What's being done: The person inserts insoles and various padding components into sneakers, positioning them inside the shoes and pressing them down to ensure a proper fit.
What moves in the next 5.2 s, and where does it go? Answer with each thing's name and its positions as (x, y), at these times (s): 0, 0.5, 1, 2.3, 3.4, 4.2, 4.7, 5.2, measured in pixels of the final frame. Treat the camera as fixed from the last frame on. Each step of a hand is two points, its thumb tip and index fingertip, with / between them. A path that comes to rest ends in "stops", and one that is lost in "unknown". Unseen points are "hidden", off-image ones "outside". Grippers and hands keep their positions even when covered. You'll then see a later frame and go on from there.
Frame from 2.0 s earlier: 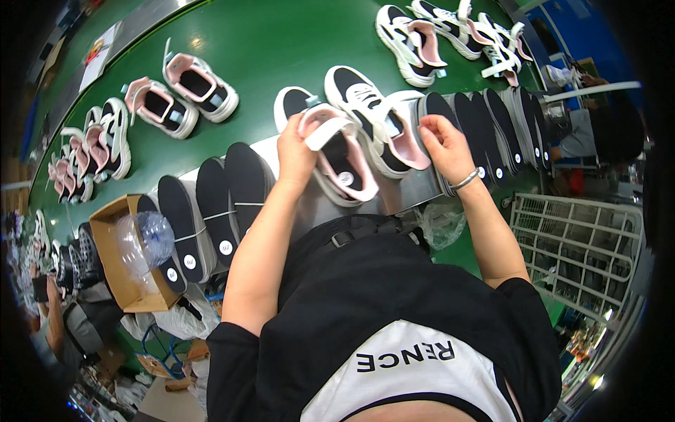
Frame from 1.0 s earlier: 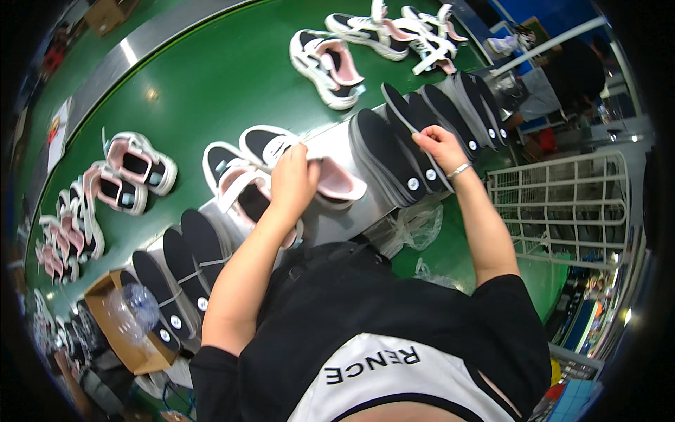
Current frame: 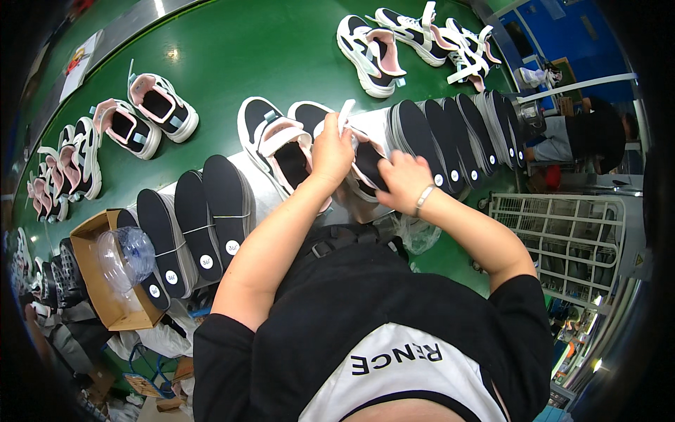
black and white sneaker with pink lining: (276, 148) (276, 148) (276, 148) (276, 148) (276, 148) (276, 148) (276, 148) (229, 72)
black and white sneaker with pink lining: (340, 150) (340, 149) (344, 148) (355, 149) (351, 158) (360, 151) (338, 142) (288, 90)
black insole with grey underside: (369, 164) (367, 150) (370, 152) (379, 160) (391, 175) (385, 162) (364, 154) hidden
left hand: (349, 131)/(341, 120) (350, 128)/(342, 122) (354, 129)/(346, 122) (356, 133)/(350, 124) (350, 132)/(341, 121) (162, 210)/(152, 203) (329, 178)/(293, 157) (276, 84)/(256, 58)
right hand: (382, 190)/(387, 172) (367, 171)/(369, 170) (377, 182)/(375, 178) (395, 194)/(388, 185) (366, 150)/(364, 146) (400, 204)/(389, 180) (383, 194)/(372, 186) (386, 136)/(382, 110)

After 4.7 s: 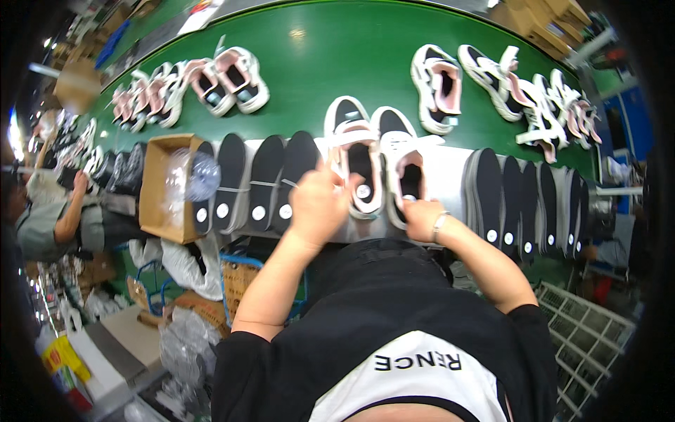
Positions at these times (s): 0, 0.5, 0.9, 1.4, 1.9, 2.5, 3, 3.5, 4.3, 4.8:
black and white sneaker with pink lining: (354, 156) (323, 63) (294, 56) stops
black and white sneaker with pink lining: (401, 164) (378, 96) (339, 59) stops
black and white sneaker with pink lining: (437, 88) (437, 88) (438, 85) (472, 76) (411, 102) (403, 166) stops
black and white sneaker with pink lining: (494, 81) (494, 81) (494, 81) (509, 82) (470, 104) (452, 168) stops
black insole with grey underside: (487, 195) (487, 195) (487, 195) (487, 195) (487, 195) (487, 195) (499, 195) (423, 187) (417, 168) (416, 171)
left hand: (358, 183)/(335, 153) (355, 89)/(345, 60) (382, 131)/(374, 103) (385, 177)/(382, 155) (421, 134)/(383, 105) (411, 165)/(399, 144) (409, 143)/(408, 140) (414, 146)/(414, 142) (409, 171)/(420, 150) (403, 171)/(399, 138)
right hand: (414, 226)/(409, 215) (432, 171)/(438, 145) (434, 126)/(440, 119) (484, 106)/(491, 101) (435, 143)/(446, 136) (486, 202)/(499, 195) (489, 207)/(504, 201) (439, 215)/(444, 214) (415, 195)/(415, 194) (416, 209)/(411, 203)

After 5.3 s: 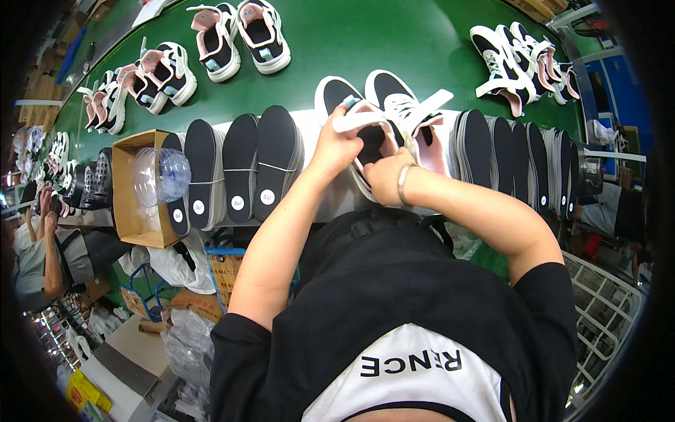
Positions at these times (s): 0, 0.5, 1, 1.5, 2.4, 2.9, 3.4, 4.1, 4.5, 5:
black and white sneaker with pink lining: (359, 135) (348, 135) (344, 122) (344, 122) (344, 122) (344, 122) (344, 122) (344, 122) (355, 125) (295, 25)
black and white sneaker with pink lining: (407, 118) (407, 118) (421, 134) (417, 134) (414, 130) (414, 133) (418, 135) (419, 138) (410, 137) (362, 48)
black insole with grey underside: (371, 146) (365, 147) (356, 140) (356, 140) (356, 140) (356, 140) (356, 140) (356, 140) (357, 136) (336, 97)
black insole with grey underside: (503, 156) (503, 156) (507, 158) (469, 185) (435, 140) (426, 141) (440, 148) (441, 157) (428, 154) (408, 113)
left hand: (356, 137)/(355, 109) (348, 139)/(365, 118) (431, 125)/(423, 99) (429, 113)/(418, 107) (428, 118)/(419, 110) (426, 118)/(417, 112) (429, 117)/(420, 109) (433, 124)/(422, 114) (415, 157)/(397, 115) (355, 39)/(338, 10)
right hand: (384, 190)/(379, 184) (370, 200)/(360, 173) (493, 173)/(509, 171) (463, 182)/(461, 188) (437, 165)/(436, 163) (426, 169)/(426, 164) (456, 190)/(449, 184) (459, 194)/(454, 186) (436, 191)/(434, 190) (466, 132)/(467, 118)

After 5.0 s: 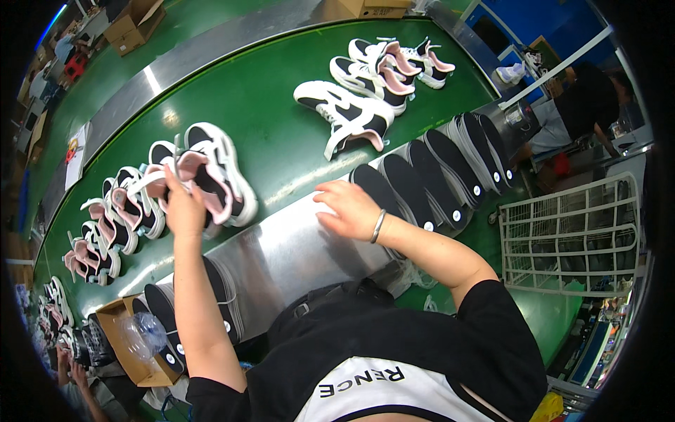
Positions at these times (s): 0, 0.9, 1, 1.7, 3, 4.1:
black and white sneaker with pink lining: (218, 175) (200, 174) stops
black and white sneaker with pink lining: (346, 114) (358, 106) (358, 106) (290, 237) (290, 237) (299, 235)
black and white sneaker with pink lining: (371, 82) (364, 77) (364, 77) (308, 204) (333, 201) (333, 201)
black insole with grey underside: (218, 232) (174, 189) (174, 189) hidden hidden hidden
black insole with grey underside: (277, 219) (201, 174) stops
black insole with grey underside: (378, 192) (378, 192) (378, 192) (378, 192) (307, 229) (317, 227)
left hand: (197, 187)/(173, 169) (321, 249)/(308, 227) (321, 248)/(308, 226) (315, 251)/(279, 235) (293, 218)/(293, 213) (304, 242)/(291, 220)
right hand: (322, 217)/(319, 201) (386, 100)/(393, 95) (387, 100)/(394, 95) (331, 247)/(340, 238) (315, 248)/(318, 241) (325, 253)/(316, 239)

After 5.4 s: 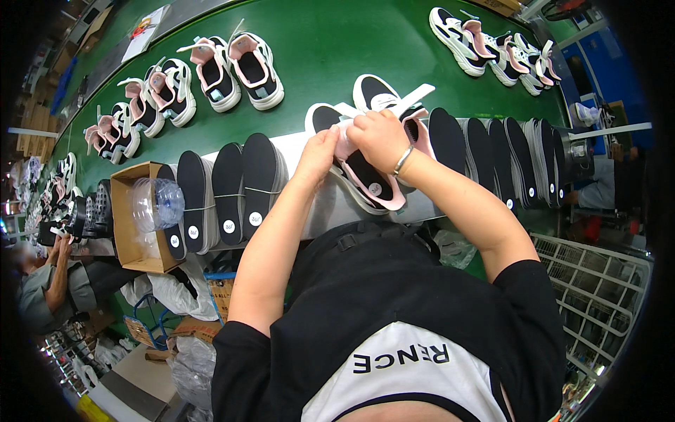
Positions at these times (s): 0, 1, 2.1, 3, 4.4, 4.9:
black and white sneaker with pink lining: (353, 160) (350, 141) stops
black and white sneaker with pink lining: (392, 114) (392, 114) (408, 130) (406, 142) (415, 140) (419, 140)
black insole with grey underside: (367, 177) (364, 159) stops
black insole with grey underside: (480, 156) (480, 156) (507, 151) (498, 171) (448, 141) (458, 145)
left hand: (335, 126)/(346, 137) (138, 210)/(122, 209) (411, 115)/(401, 99) (413, 121)/(404, 112) (419, 122)/(411, 114) (421, 119)/(412, 115)
right hand: (357, 138)/(352, 131) (442, 182)/(455, 161) (470, 168)/(482, 162) (441, 174)/(443, 182) (433, 177)/(426, 169) (442, 192)/(439, 186)

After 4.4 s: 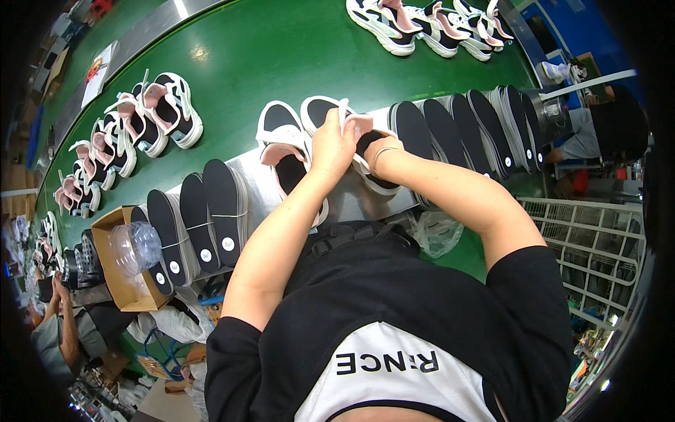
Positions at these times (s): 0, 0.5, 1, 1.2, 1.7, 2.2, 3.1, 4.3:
black and white sneaker with pink lining: (348, 142) (354, 141) (351, 145) (352, 144) (348, 137) (369, 127) (349, 149) (360, 154)
black insole with grey underside: (369, 142) (374, 148) (374, 155) (374, 154) (374, 148) (387, 137) (369, 164) (371, 171)
left hand: (351, 121)/(342, 113) (354, 117)/(344, 115) (344, 131)/(336, 125) (351, 127)/(341, 120) (358, 157)/(338, 136) (371, 150)/(354, 127) (348, 167)/(329, 146) (348, 117)/(351, 126)
right hand: (384, 173)/(377, 166) (396, 187)/(393, 181) (391, 193)/(385, 178) (394, 188)/(386, 180) (366, 174)/(371, 166) (378, 158)/(376, 154) (395, 207)/(384, 188) (364, 128)/(363, 126)

